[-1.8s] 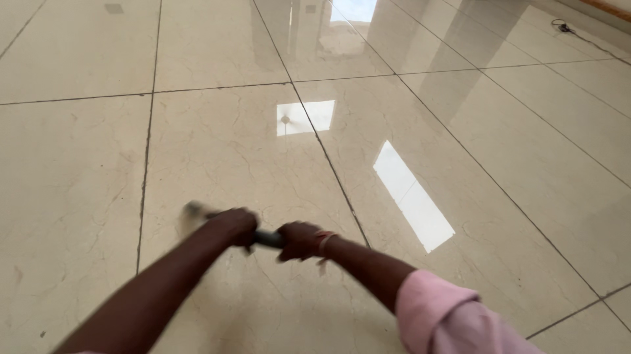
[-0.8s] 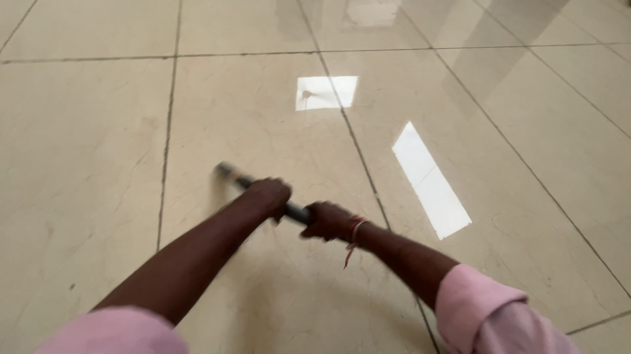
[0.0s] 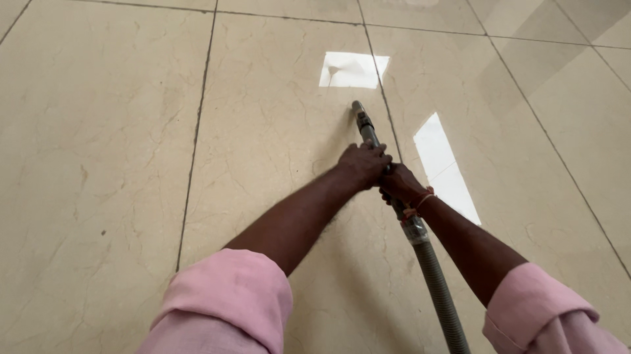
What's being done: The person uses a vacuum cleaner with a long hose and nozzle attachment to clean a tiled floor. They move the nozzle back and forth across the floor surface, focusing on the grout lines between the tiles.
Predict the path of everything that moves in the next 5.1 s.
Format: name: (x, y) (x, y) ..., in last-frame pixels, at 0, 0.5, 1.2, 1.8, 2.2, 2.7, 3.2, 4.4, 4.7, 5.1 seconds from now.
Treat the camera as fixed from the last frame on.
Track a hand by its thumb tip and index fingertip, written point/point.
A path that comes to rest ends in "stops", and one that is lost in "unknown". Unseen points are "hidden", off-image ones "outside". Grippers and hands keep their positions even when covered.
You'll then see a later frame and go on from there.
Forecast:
gray vacuum hose with nozzle: (385, 170) (288, 152) (270, 167) (237, 302) (250, 218) (286, 135) (247, 151) (236, 125) (278, 107) (326, 94)
left hand: (374, 184)/(389, 159) (274, 161)/(284, 138) (255, 182)/(255, 155) (218, 338)/(213, 308) (238, 245)/(237, 221) (270, 167)/(268, 145) (239, 162)/(235, 143) (222, 143)/(224, 111) (262, 118)/(271, 90) (314, 96)/(320, 87)
right hand: (371, 178)/(378, 184) (282, 174)/(291, 171) (263, 189)/(273, 183) (251, 323)/(251, 307) (248, 246)/(252, 238) (303, 146)/(300, 144) (257, 167)/(260, 159) (251, 139)/(249, 135) (285, 120)/(285, 118) (324, 109)/(327, 107)

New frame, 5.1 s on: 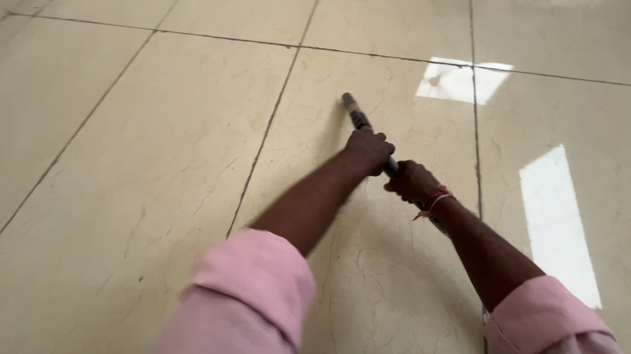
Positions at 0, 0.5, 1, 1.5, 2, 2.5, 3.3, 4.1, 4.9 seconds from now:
gray vacuum hose with nozzle: (391, 167) (333, 225) (363, 222) (334, 254) (365, 251) (346, 242) (352, 221) (353, 202) (326, 172)
left hand: (375, 169)/(385, 157) (309, 224)/(320, 211) (347, 206)/(352, 197) (319, 248)/(327, 243) (354, 242)/(362, 232) (335, 232)/(342, 227) (345, 212)/(349, 208) (343, 198)/(349, 191) (320, 170)/(317, 163)
right hand: (385, 185)/(391, 181) (343, 243)/(347, 236) (361, 243)/(375, 239) (324, 272)/(337, 255) (351, 262)/(370, 258) (332, 254)/(350, 249) (341, 238)/(353, 232) (345, 217)/(356, 202) (326, 190)/(336, 180)

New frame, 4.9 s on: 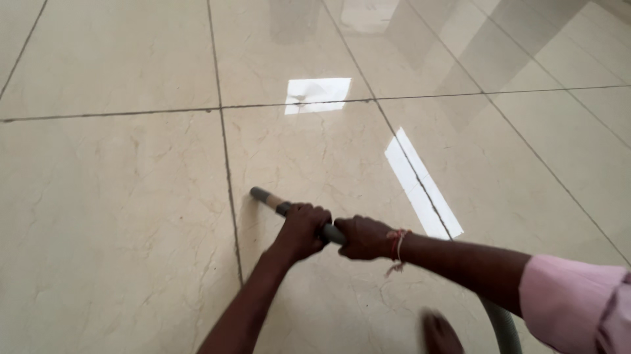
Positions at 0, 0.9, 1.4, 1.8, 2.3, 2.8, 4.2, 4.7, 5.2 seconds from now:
gray vacuum hose with nozzle: (334, 234) (350, 178) (320, 176) (316, 174) (400, 148) (350, 134) (251, 103) (307, 107) (296, 114)
left hand: (327, 234)/(323, 229) (337, 186)/(344, 163) (321, 189)/(319, 165) (311, 187)/(307, 168) (392, 154)/(398, 139) (339, 144)/(347, 130) (246, 116)/(246, 104) (299, 116)/(304, 98) (291, 121)/(294, 104)
right hand: (342, 252)/(343, 238) (364, 191)/(361, 179) (334, 191)/(330, 180) (331, 184)/(325, 176) (401, 159)/(404, 151) (351, 146)/(351, 138) (259, 116)/(264, 114) (309, 115)/(307, 110) (298, 125)/(301, 114)

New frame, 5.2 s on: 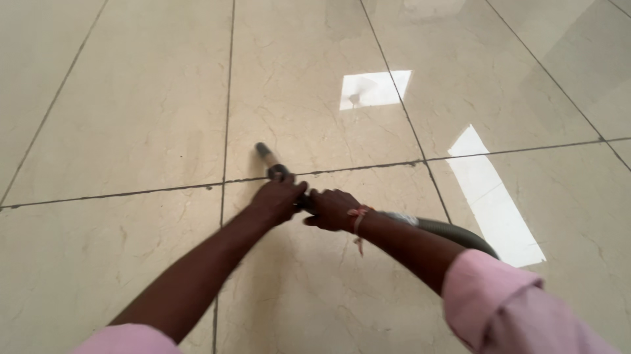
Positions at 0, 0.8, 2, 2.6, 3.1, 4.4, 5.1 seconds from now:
gray vacuum hose with nozzle: (305, 203) (397, 155) (297, 185) (302, 182) (325, 180) (402, 167) (348, 152)
left hand: (299, 209)/(305, 185) (374, 183)/(365, 168) (289, 170)/(299, 181) (301, 169)/(310, 185) (334, 179)/(327, 188) (390, 158)/(400, 149) (332, 148)/(341, 140)
right hand: (304, 222)/(312, 202) (389, 155)/(398, 175) (288, 186)/(296, 205) (294, 182)/(302, 199) (321, 199)/(337, 191) (393, 165)/(407, 180) (338, 156)/(357, 156)

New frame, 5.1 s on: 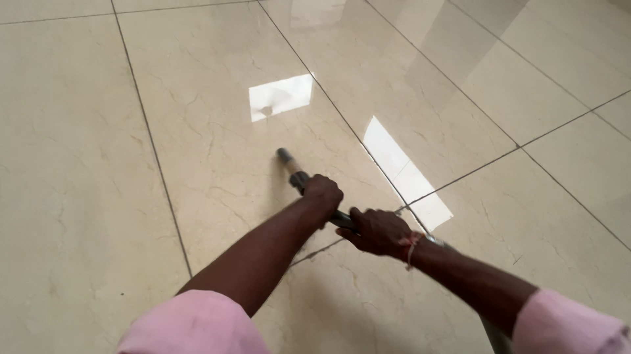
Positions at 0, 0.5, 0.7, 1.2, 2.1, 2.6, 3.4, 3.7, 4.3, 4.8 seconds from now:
gray vacuum hose with nozzle: (343, 220) (327, 194) (309, 203) (192, 244) (264, 179) (274, 190) (225, 228) (201, 168) (259, 214) (209, 208)
left hand: (321, 216)/(326, 203) (300, 203)/(304, 187) (287, 215)/(289, 195) (168, 259)/(165, 241) (251, 189)/(245, 164) (253, 203)/(241, 187) (212, 246)/(199, 237) (196, 186)/(179, 180) (232, 237)/(231, 223) (182, 219)/(182, 208)
right hand: (341, 233)/(357, 224) (341, 208)/(332, 189) (321, 216)/(320, 201) (209, 259)/(208, 238) (278, 191)/(278, 177) (285, 204)/(288, 199) (242, 235)/(236, 223) (222, 171)/(215, 160) (270, 230)/(272, 218) (228, 218)/(226, 204)

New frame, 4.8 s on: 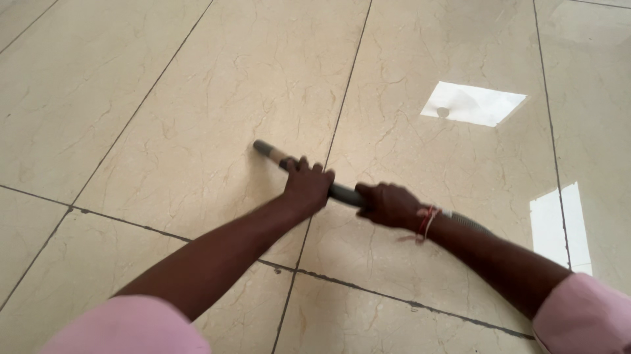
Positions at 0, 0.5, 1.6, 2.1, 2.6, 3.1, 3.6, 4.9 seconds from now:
gray vacuum hose with nozzle: (348, 196) (350, 198) (370, 188) (415, 167) (483, 150) (414, 244) (375, 151) (368, 123)
left hand: (322, 190)/(327, 180) (323, 186)/(326, 186) (350, 194)/(357, 178) (393, 168)/(404, 159) (461, 144)/(466, 138) (391, 261)/(388, 246) (356, 148)/(358, 135) (353, 116)/(356, 99)
right hand: (358, 215)/(364, 201) (357, 218)/(363, 205) (386, 206)/(380, 194) (421, 184)/(422, 172) (476, 164)/(484, 153) (424, 259)/(426, 251) (372, 171)/(380, 166) (367, 144)/(373, 136)

